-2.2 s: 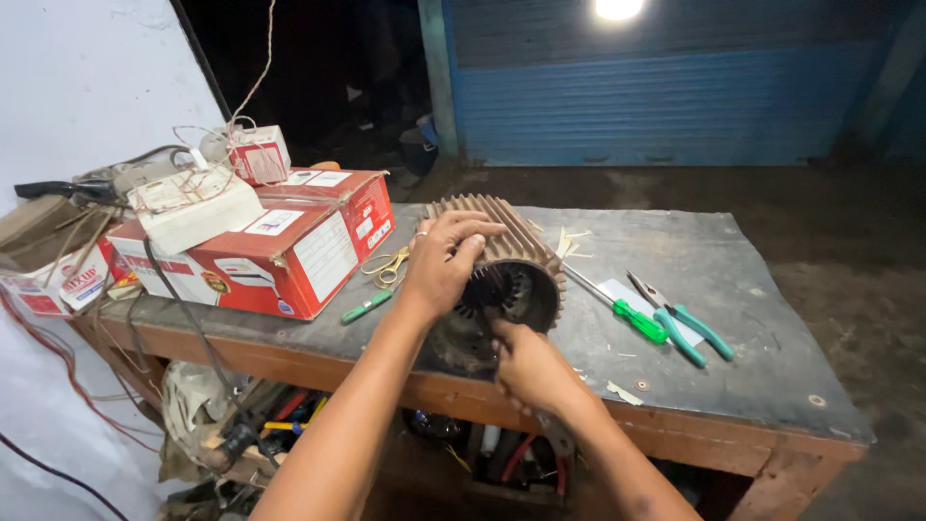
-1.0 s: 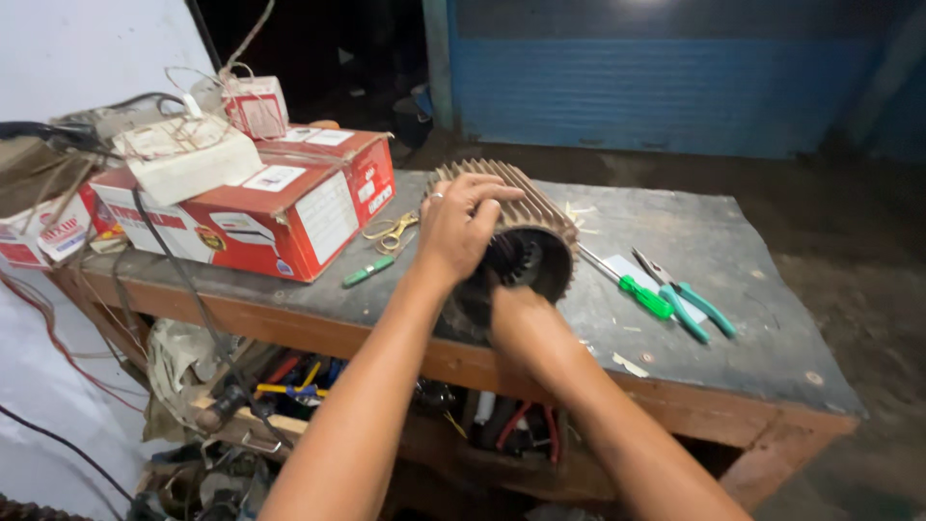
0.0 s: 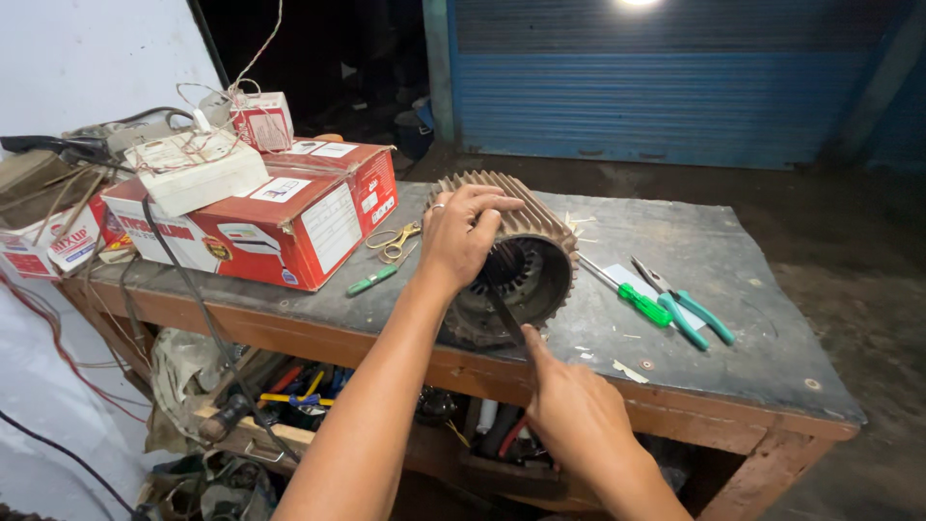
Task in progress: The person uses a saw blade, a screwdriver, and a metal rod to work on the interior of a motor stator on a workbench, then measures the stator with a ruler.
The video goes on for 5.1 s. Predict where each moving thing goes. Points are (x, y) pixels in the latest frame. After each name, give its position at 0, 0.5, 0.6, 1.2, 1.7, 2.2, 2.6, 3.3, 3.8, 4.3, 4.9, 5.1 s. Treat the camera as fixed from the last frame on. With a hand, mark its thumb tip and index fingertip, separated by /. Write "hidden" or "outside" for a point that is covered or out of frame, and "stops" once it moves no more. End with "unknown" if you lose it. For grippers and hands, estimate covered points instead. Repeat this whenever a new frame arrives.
long flat metal saw blade: (505, 314) (501, 315) (496, 305) (500, 312) (493, 300) (525, 350) (518, 339) (493, 326) (493, 308) (498, 329) (494, 309) (492, 311)
right hand: (543, 394)/(531, 322) (523, 353)/(516, 314) (512, 332)/(508, 302) (531, 374)/(520, 317) (515, 350)/(510, 306) (556, 424)/(553, 353) (559, 431)/(549, 353) (517, 406)/(509, 345) (512, 346)/(506, 309) (514, 353)/(512, 322) (500, 326)/(502, 297) (509, 372)/(510, 316)

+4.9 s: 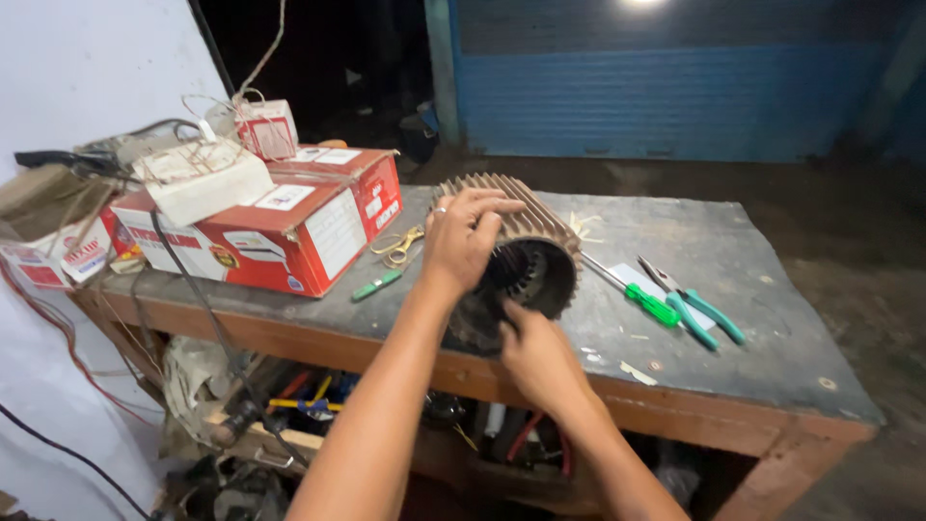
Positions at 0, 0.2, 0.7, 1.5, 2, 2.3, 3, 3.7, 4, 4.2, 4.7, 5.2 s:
long flat metal saw blade: (498, 307) (495, 309) (491, 295) (496, 299) (490, 295) (505, 304) (505, 333) (529, 354) (539, 341) (522, 342) (503, 338) (484, 296)
right hand: (504, 324)/(505, 295) (514, 370)/(514, 314) (510, 367)/(509, 304) (520, 371)/(517, 312) (507, 343)/(504, 302) (516, 337)/(511, 300) (515, 354)/(508, 321) (571, 432)/(559, 361) (583, 433)/(575, 358) (565, 425)/(553, 352) (527, 391)/(523, 341) (502, 371)/(499, 312)

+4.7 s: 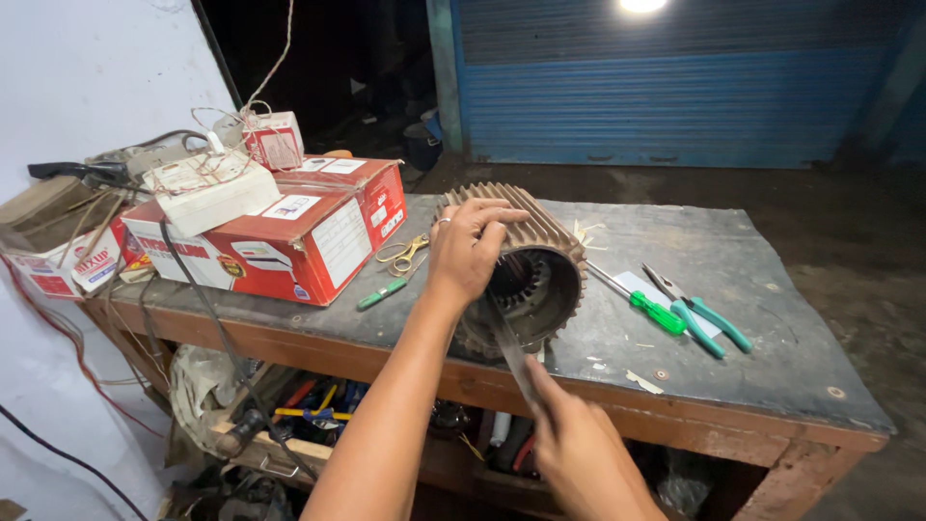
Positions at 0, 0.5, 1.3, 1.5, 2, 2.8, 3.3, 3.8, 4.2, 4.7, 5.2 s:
long flat metal saw blade: (511, 347) (492, 305) (494, 314) (503, 322) (502, 329) (498, 332) (497, 326) (504, 319) (501, 329) (538, 362) (565, 341)
right hand: (535, 400)/(530, 350) (510, 380)/(506, 321) (511, 349)/(504, 309) (520, 359)/(513, 318) (512, 362)/(509, 325) (510, 364)/(505, 328) (507, 345)/(501, 310) (517, 381)/(514, 316) (519, 371)/(511, 320) (589, 450)/(573, 387) (622, 458)/(614, 375)

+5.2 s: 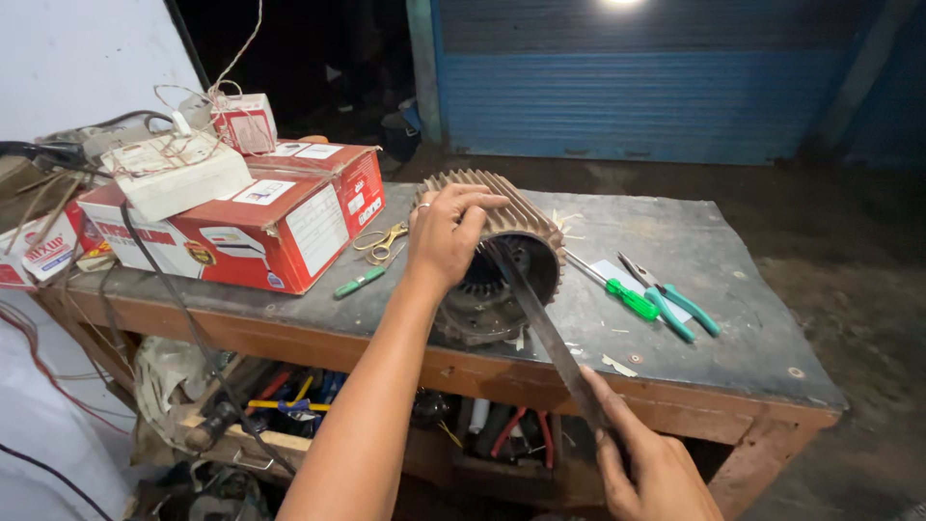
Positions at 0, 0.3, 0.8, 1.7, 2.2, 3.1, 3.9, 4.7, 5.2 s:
long flat metal saw blade: (546, 330) (538, 337) (511, 311) (501, 300) (509, 314) (494, 291) (499, 299) (506, 306) (519, 325)
right hand: (602, 442)/(594, 363) (589, 441)/(578, 362) (570, 425)/(549, 338) (533, 369)/(520, 313) (542, 381)/(518, 317) (515, 351)/(506, 305) (527, 348)/(513, 300) (541, 354)/(525, 319) (564, 396)/(543, 340)

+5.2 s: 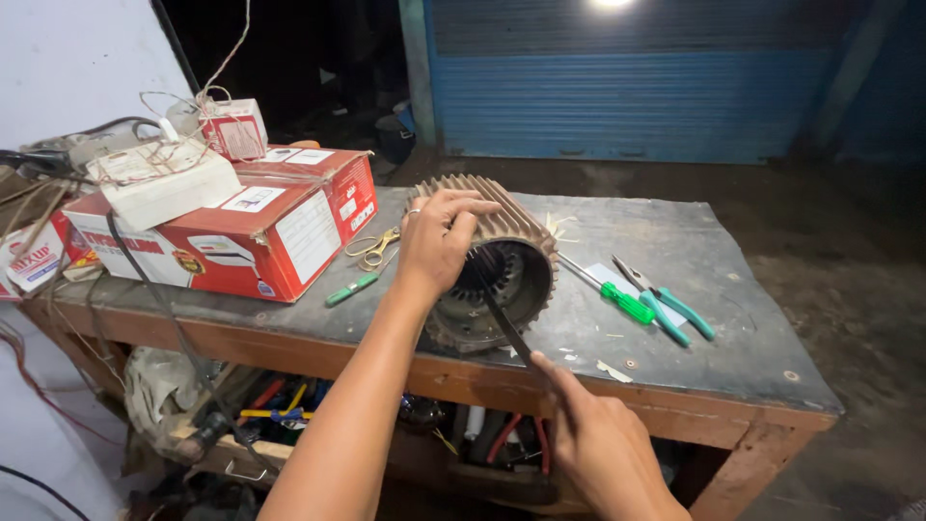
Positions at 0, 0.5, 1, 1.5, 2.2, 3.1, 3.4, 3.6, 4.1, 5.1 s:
long flat metal saw blade: (509, 330) (521, 344) (523, 348) (505, 348) (466, 326) (461, 329) (452, 297) (468, 340) (472, 328) (462, 303)
right hand: (555, 402)/(534, 345) (571, 427)/(558, 363) (598, 450)/(577, 394) (552, 422)/(535, 371) (479, 344)/(477, 309) (479, 355)/(473, 318) (465, 324)/(464, 294) (483, 369)/(479, 332) (485, 343)/(481, 315) (463, 316)/(460, 289)

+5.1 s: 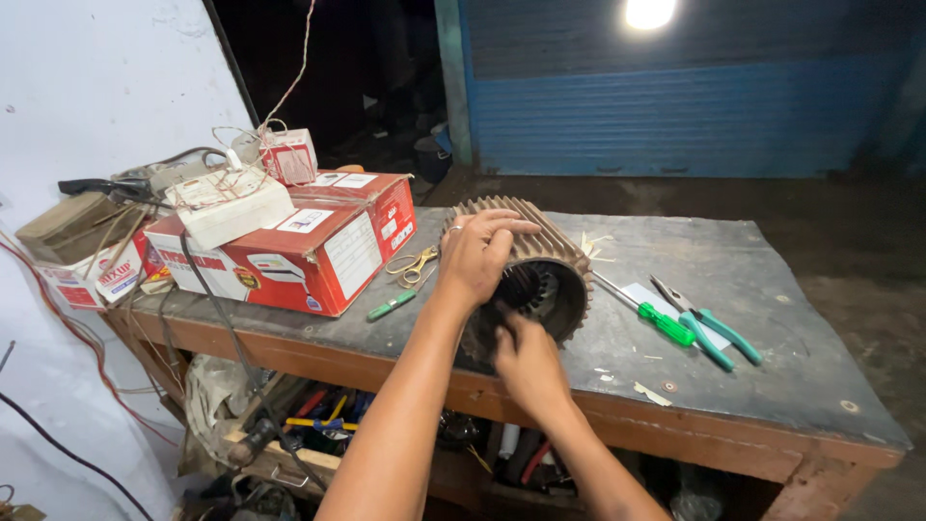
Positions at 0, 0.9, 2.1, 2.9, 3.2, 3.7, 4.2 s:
long flat metal saw blade: (501, 316) (515, 359) (530, 369) (501, 327) (502, 335) (494, 331) (495, 308)
right hand: (501, 328)/(499, 302) (542, 411)/(533, 368) (571, 442)/(561, 395) (513, 348)/(511, 318) (516, 354)/(513, 319) (501, 340)/(500, 312) (503, 318)/(498, 297)

